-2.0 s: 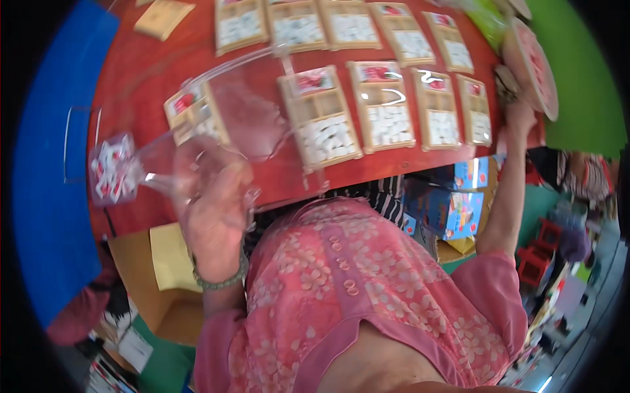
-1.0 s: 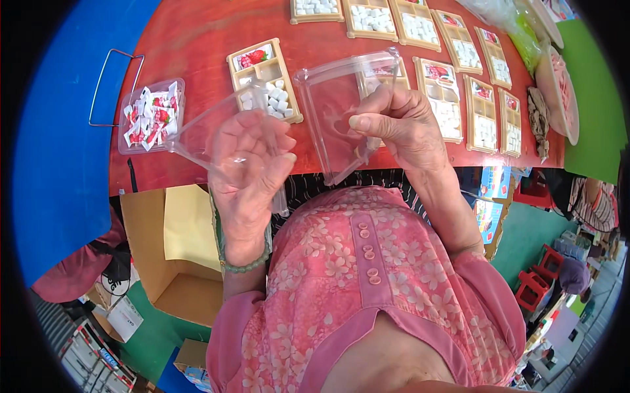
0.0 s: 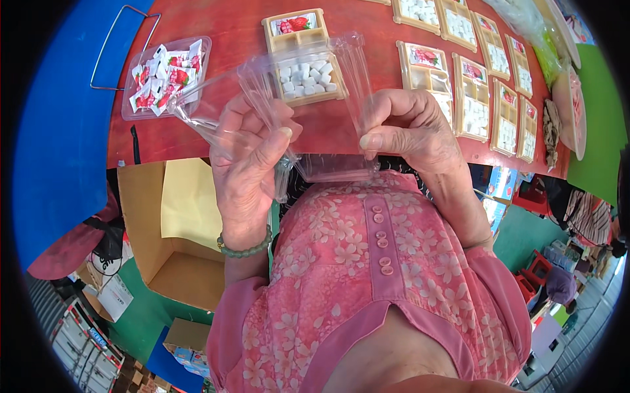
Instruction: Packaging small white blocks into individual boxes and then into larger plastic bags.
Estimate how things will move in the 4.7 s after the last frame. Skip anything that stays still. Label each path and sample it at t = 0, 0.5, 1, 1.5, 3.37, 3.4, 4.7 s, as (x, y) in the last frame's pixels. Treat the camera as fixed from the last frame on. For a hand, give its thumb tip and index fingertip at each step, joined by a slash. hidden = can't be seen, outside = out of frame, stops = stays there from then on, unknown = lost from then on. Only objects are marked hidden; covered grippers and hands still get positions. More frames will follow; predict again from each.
stack of clear plastic lids: (234, 123) (226, 122) (210, 128) (219, 123) (279, 71) (289, 64) outside
clear plastic lid: (315, 108) (309, 82) (304, 52) (305, 57) (303, 47) stops
left hand: (282, 131)/(263, 93) (255, 140)/(245, 107) (209, 153)/(210, 115) (226, 152)/(221, 112) (260, 85)/(261, 60) (266, 76)/(267, 52) outside
right hand: (362, 142)/(371, 142) (359, 100)/(362, 100) (331, 57)/(336, 34) (333, 59)/(343, 44) (338, 66)/(323, 57) (346, 60)/(333, 55) outside

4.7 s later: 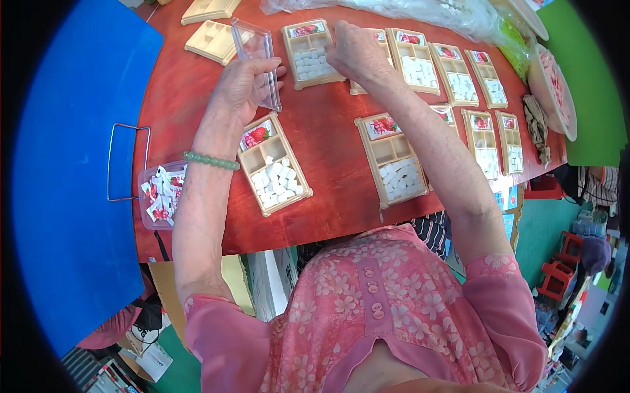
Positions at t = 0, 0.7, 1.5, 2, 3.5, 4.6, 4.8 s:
stack of clear plastic lids: (257, 64) (243, 56) (359, 80) (416, 87) (434, 72) (456, 78) (463, 82)
clear plastic lid: (313, 53) (281, 59) (273, 62) stops
beige tray of white blocks: (313, 55) (282, 61) (273, 64) stops
left hand: (275, 59)/(270, 48) (246, 35)/(260, 35) (414, 132)/(394, 67) (462, 157)/(440, 81) (468, 149)/(452, 81) (478, 134)/(456, 69) (483, 135)/(461, 73)
right hand: (331, 45)/(340, 39) (295, 62)/(303, 55) (354, 80)/(349, 77) (410, 93)/(402, 94) (425, 103)/(417, 98) (529, 119)/(537, 112) (535, 133)/(536, 127)

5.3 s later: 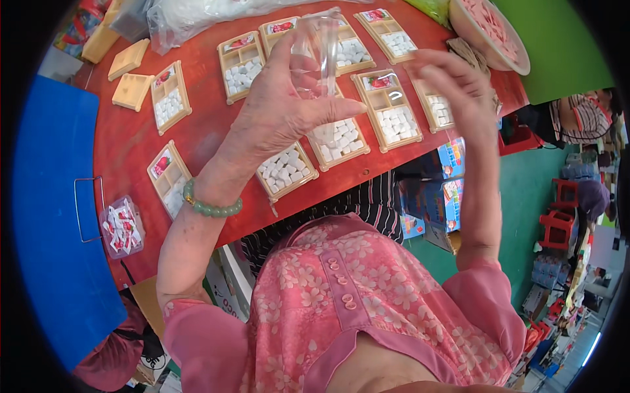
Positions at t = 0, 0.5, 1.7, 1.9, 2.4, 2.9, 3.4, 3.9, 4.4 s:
stack of clear plastic lids: (317, 57) (295, 60) (209, 74) (210, 71) (209, 69) (201, 78) (185, 96) (163, 102) (205, 56)
clear plastic lid: hidden hidden (253, 62) (251, 63) (253, 65) (244, 66) (236, 75) (204, 94) (193, 86)
beige tray of white blocks: (242, 67) (242, 67) (242, 67) (242, 67) (242, 67) (240, 68) (235, 77) (205, 96) (222, 107)
left hand: (354, 108)/(314, 38) (338, 110)/(278, 38) (225, 68)/(226, 61) (225, 61)/(228, 57) (227, 60)/(230, 57) (215, 63)/(219, 61) (174, 68)/(187, 62) (167, 95)/(175, 74) (254, 89)/(215, 50)
right hand: (425, 73)/(416, 57) (305, 80)/(302, 78) (261, 45)/(273, 31) (259, 44)/(273, 31) (261, 47)/(273, 43) (243, 55)/(251, 35) (225, 78)/(230, 46) (201, 102)/(194, 73) (213, 75)/(209, 79)

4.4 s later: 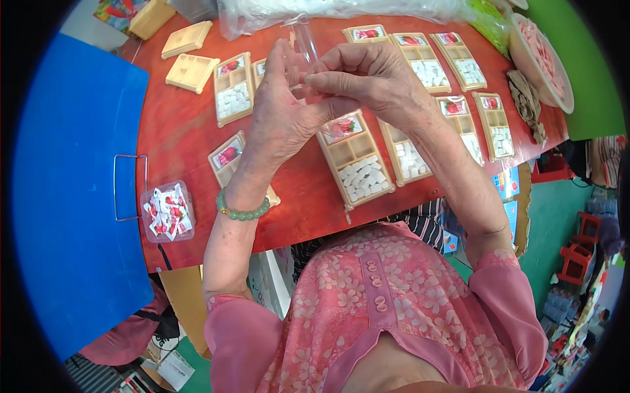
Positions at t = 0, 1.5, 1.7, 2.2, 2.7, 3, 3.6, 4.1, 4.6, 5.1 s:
stack of clear plastic lids: (303, 57) (384, 53) (386, 53) (343, 41) (312, 46) (309, 50) (313, 54) (300, 46) (377, 52) (431, 61)
clear plastic lid: hidden hidden hidden (401, 45) (379, 51) (378, 52) (366, 57) (327, 65) stops
beige tray of white blocks: (368, 41) (368, 41) (368, 41) (368, 41) (368, 41) (368, 41) (366, 59) (326, 66) stops
left hand: (355, 102)/(307, 51) (363, 35)/(358, 31) (363, 36)/(360, 34) (326, 26)/(323, 27) (297, 31)/(297, 34) (293, 33)/(296, 36) (287, 34)/(290, 35) (265, 32)/(271, 35) (352, 28)/(350, 27) (420, 39)/(414, 38)
right hand: (317, 80)/(308, 82) (405, 51)/(398, 59) (400, 48)/(395, 53) (403, 35)/(408, 40) (385, 37)/(388, 40) (383, 37)/(395, 38) (382, 50)/(389, 48) (343, 68)/(345, 63) (439, 13)/(428, 20) (455, 40)/(453, 45)

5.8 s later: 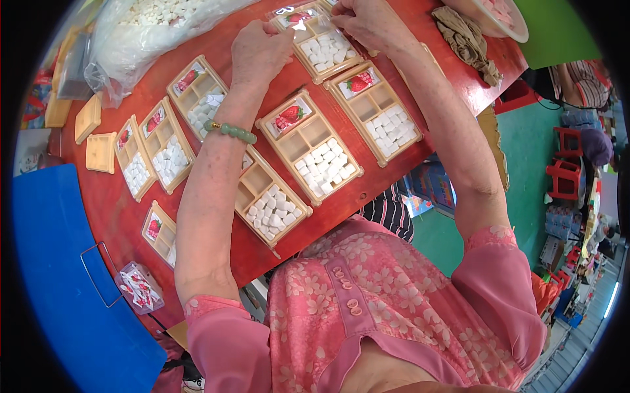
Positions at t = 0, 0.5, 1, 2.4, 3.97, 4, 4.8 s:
left hand: (292, 28)/(278, 34) (286, 35)/(281, 36) (289, 38)/(288, 37) (75, 63)/(72, 69) (78, 56)/(75, 65) (77, 56)/(75, 65) (71, 63)/(69, 67)
right hand: (337, 17)/(341, 17) (333, 23)/(329, 17) (346, 25)/(337, 20) (309, 26)/(309, 18) (333, 49)/(335, 35) stops

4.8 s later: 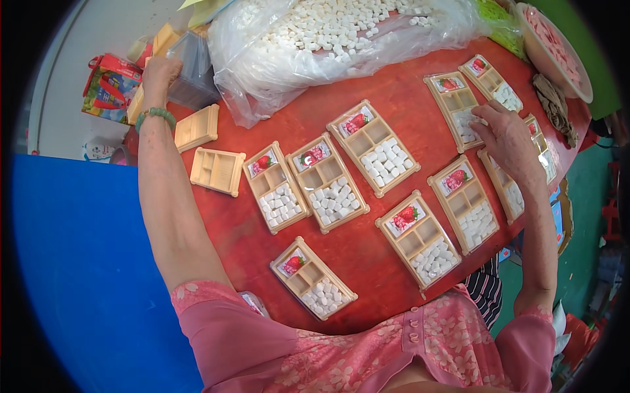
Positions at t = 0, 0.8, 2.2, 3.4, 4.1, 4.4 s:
clear plastic lid: (182, 54) (185, 42) (506, 144) (518, 98) (489, 88) (483, 87)
left hand: (173, 65)/(168, 69) (171, 68)/(166, 70) (492, 146)/(493, 136) (508, 71)/(499, 80) (470, 72)/(459, 70) (455, 75)/(447, 57)
right hand: (480, 124)/(479, 113) (481, 125)/(480, 111) (527, 172)/(522, 179) (548, 112)/(539, 94) (502, 79)/(495, 73) (499, 83)/(494, 79)

